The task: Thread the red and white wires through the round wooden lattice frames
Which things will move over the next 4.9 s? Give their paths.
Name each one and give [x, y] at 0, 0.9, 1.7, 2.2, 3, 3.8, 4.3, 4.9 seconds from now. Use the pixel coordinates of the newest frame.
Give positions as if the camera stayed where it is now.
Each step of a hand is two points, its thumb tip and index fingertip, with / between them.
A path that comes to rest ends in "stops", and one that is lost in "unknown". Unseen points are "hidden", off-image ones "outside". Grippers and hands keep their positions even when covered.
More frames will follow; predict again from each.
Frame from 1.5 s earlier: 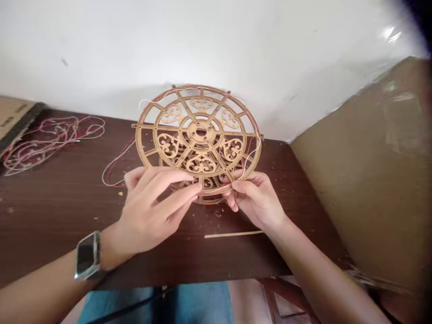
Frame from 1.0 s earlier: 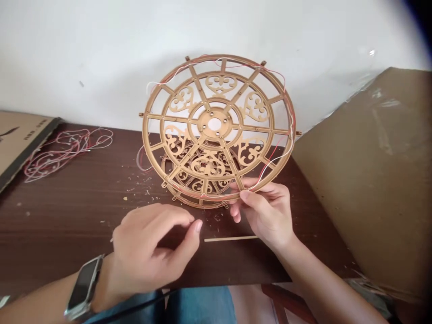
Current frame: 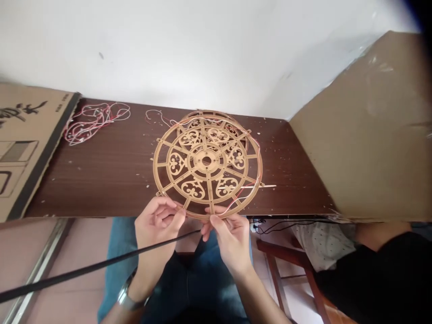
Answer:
round wooden lattice frame: [207, 161] [218, 169] [229, 172] [225, 164] [216, 160] [215, 160] [219, 160] [217, 154]
red and white wire strand: [257, 148] [267, 164] [281, 166] [270, 158] [259, 153] [255, 154] [262, 154] [258, 146]
left hand: [184, 209]/[175, 210] [192, 211]/[190, 219] [199, 209]/[191, 223] [200, 204]/[183, 212] [196, 208]/[189, 199] [188, 195]/[186, 186] [188, 206]/[198, 199] [177, 198]/[172, 179]
right hand: [210, 215]/[204, 211] [219, 215]/[213, 212] [225, 218]/[218, 217] [220, 214]/[213, 212] [221, 213]/[216, 211] [220, 209]/[214, 208] [221, 207]/[215, 208] [227, 206]/[218, 202]

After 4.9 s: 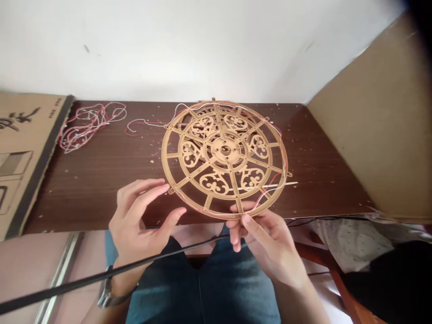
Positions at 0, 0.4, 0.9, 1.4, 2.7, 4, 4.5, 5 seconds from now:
round wooden lattice frame: [226, 150] [225, 145] [214, 130] [208, 127] [213, 139] [213, 147] stops
red and white wire strand: [279, 137] [283, 129] [278, 108] [269, 110] [253, 131] [253, 138] stops
left hand: [181, 206]/[173, 186] [174, 190]/[174, 173] [201, 191]/[186, 178] [197, 187]/[181, 175] [205, 187]/[191, 175] [200, 188]/[197, 183] [203, 189]/[196, 186] [202, 188]/[197, 189]
right hand: [242, 215]/[230, 209] [247, 211]/[235, 205] [237, 195]/[223, 190] [250, 184]/[242, 189] [221, 197]/[215, 194] [219, 198]/[217, 199] [218, 198]/[220, 201] [218, 198]/[212, 196]

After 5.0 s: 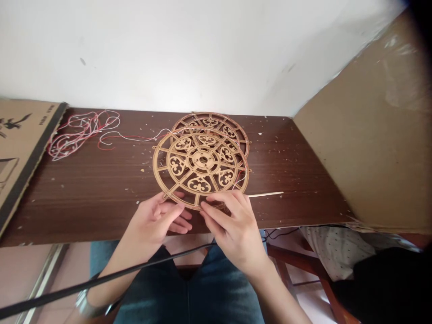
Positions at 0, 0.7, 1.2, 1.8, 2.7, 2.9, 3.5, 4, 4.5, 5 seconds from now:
left hand: [191, 199]/[187, 199] [196, 202]/[202, 199] [197, 203]/[200, 205] [195, 204]/[198, 207] [192, 199]/[195, 202] [192, 200]/[196, 202] [191, 201]/[197, 201] [189, 198]/[193, 203] [179, 190]/[183, 193] [149, 154]/[150, 154]
right hand: [207, 209]/[201, 207] [206, 206]/[204, 203] [208, 207]/[204, 205] [206, 207]/[207, 209] [204, 206]/[200, 202] [204, 205]/[200, 204] [204, 207]/[200, 207] [236, 197]/[230, 194] [232, 197]/[227, 195] [237, 196]/[233, 194]

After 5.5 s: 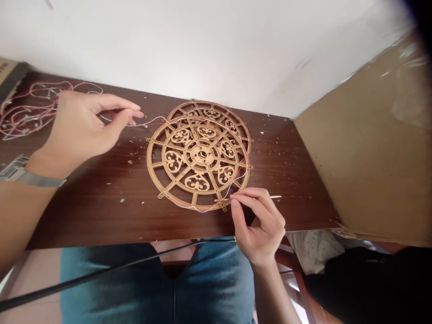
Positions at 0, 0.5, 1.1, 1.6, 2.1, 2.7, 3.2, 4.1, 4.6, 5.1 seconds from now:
left hand: [135, 114]/[140, 113] [142, 125]/[162, 126] [146, 131]/[148, 137] [136, 119]/[135, 106] [144, 130]/[144, 131] [142, 112]/[146, 120] [148, 119]/[146, 133] [152, 121]/[152, 122] [156, 125]/[156, 124] [155, 117]/[157, 120]
right hand: [234, 201]/[230, 200] [226, 204]/[219, 197] [224, 202]/[221, 204] [229, 204]/[225, 206] [226, 206]/[224, 209] [228, 205]/[225, 208] [226, 203]/[226, 210] [233, 208]/[222, 206] [228, 209]/[220, 208] [241, 204]/[234, 205]

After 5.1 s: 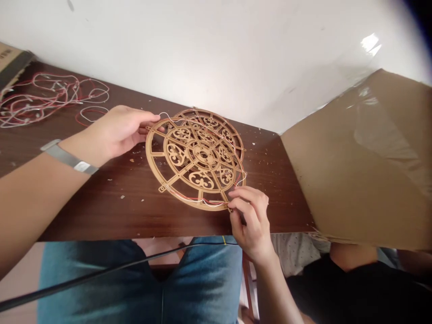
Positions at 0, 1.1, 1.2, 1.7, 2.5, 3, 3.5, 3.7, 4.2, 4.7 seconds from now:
red and white wire strand: [236, 153] [245, 152] [245, 152] [245, 153] [245, 153] [241, 147] [240, 149] [235, 151] [241, 153] [240, 154]
left hand: [162, 120]/[164, 123] [165, 129]/[169, 130] [165, 129]/[169, 130] [165, 129]/[170, 131] [165, 128]/[169, 130] [162, 125]/[167, 127] [166, 122]/[169, 128] [164, 121]/[161, 126] [158, 128]/[161, 137] [158, 123]/[157, 139]
right hand: [235, 205]/[229, 205] [236, 203]/[233, 205] [236, 203]/[233, 205] [236, 205]/[231, 209] [233, 203]/[230, 207] [229, 208]/[225, 202] [209, 206]/[205, 203] [204, 204]/[200, 203] [204, 206]/[200, 204] [200, 210]/[198, 206]

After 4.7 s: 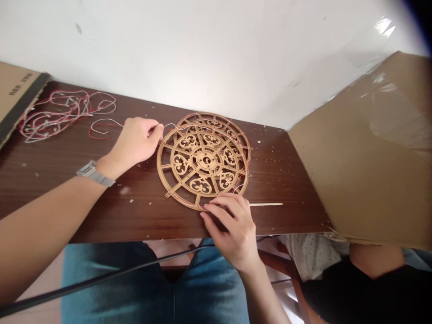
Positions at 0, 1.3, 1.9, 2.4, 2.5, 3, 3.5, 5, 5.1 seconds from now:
left hand: [162, 128]/[162, 144] [202, 187]/[200, 190] [203, 194]/[194, 199] [203, 194]/[195, 198] [204, 196]/[194, 198] [203, 194]/[193, 198] [205, 194]/[192, 198] [204, 197]/[200, 200] [203, 197]/[201, 200]
right hand: [206, 211]/[204, 208] [214, 203]/[211, 200] [212, 203]/[210, 202] stops

